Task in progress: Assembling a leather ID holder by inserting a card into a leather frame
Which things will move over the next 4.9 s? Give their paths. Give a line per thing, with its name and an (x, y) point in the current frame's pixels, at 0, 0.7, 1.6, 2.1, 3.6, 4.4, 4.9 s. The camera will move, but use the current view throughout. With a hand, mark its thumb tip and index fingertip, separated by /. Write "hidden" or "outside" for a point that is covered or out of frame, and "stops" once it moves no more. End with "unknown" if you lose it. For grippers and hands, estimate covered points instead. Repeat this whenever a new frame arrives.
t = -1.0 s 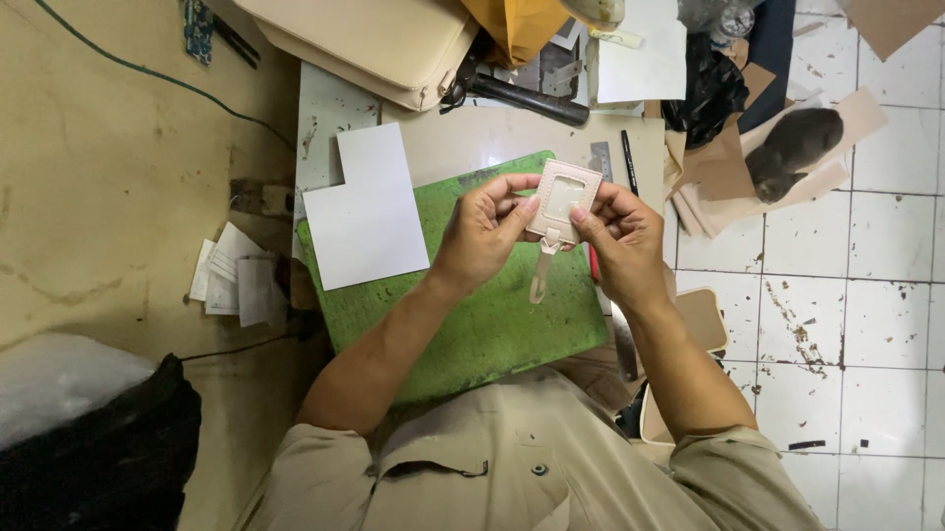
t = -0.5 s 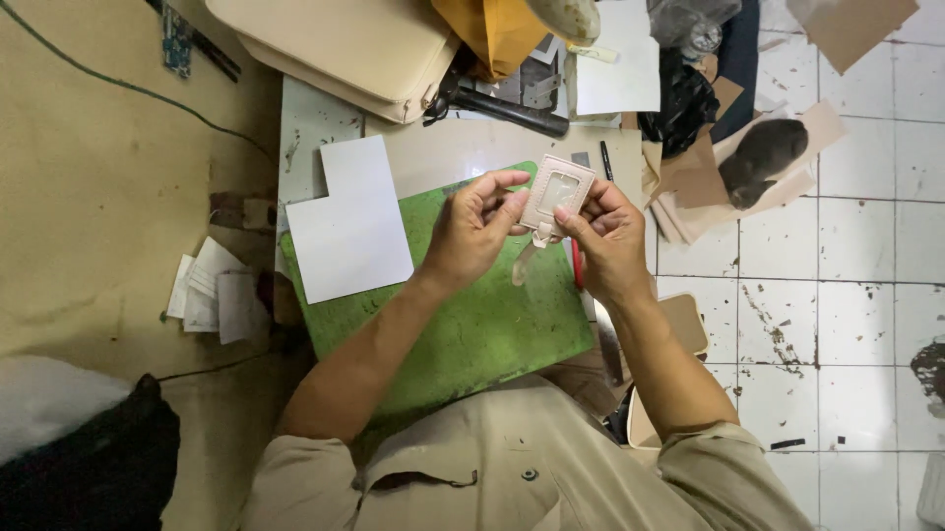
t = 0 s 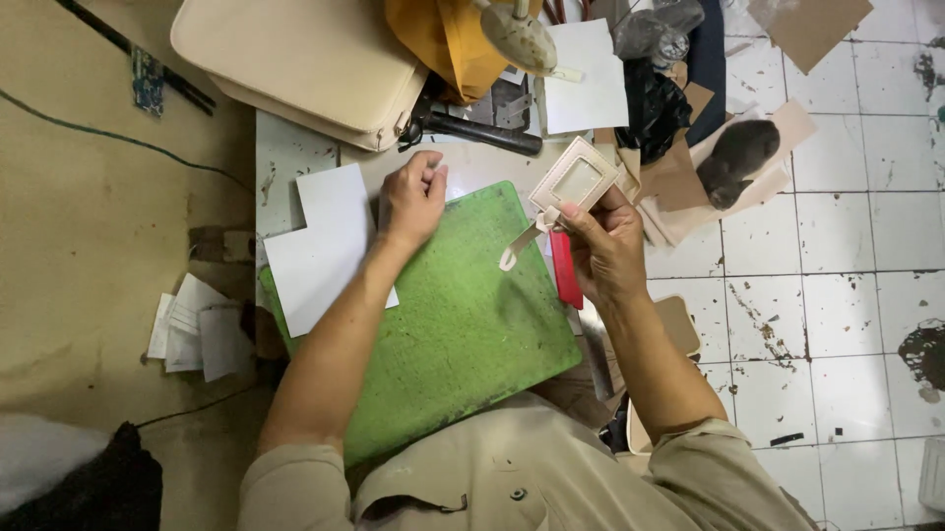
beige leather ID holder with strap: (573, 181) (726, 133) (765, 128) (765, 109) (810, 5) (893, 108) (921, 152)
right hand: (558, 203)/(574, 181) (708, 137)/(723, 133) (768, 126)/(775, 112) (777, 103)/(771, 109) (796, 17)/outside (880, 105)/(905, 103) (907, 152)/(926, 149)

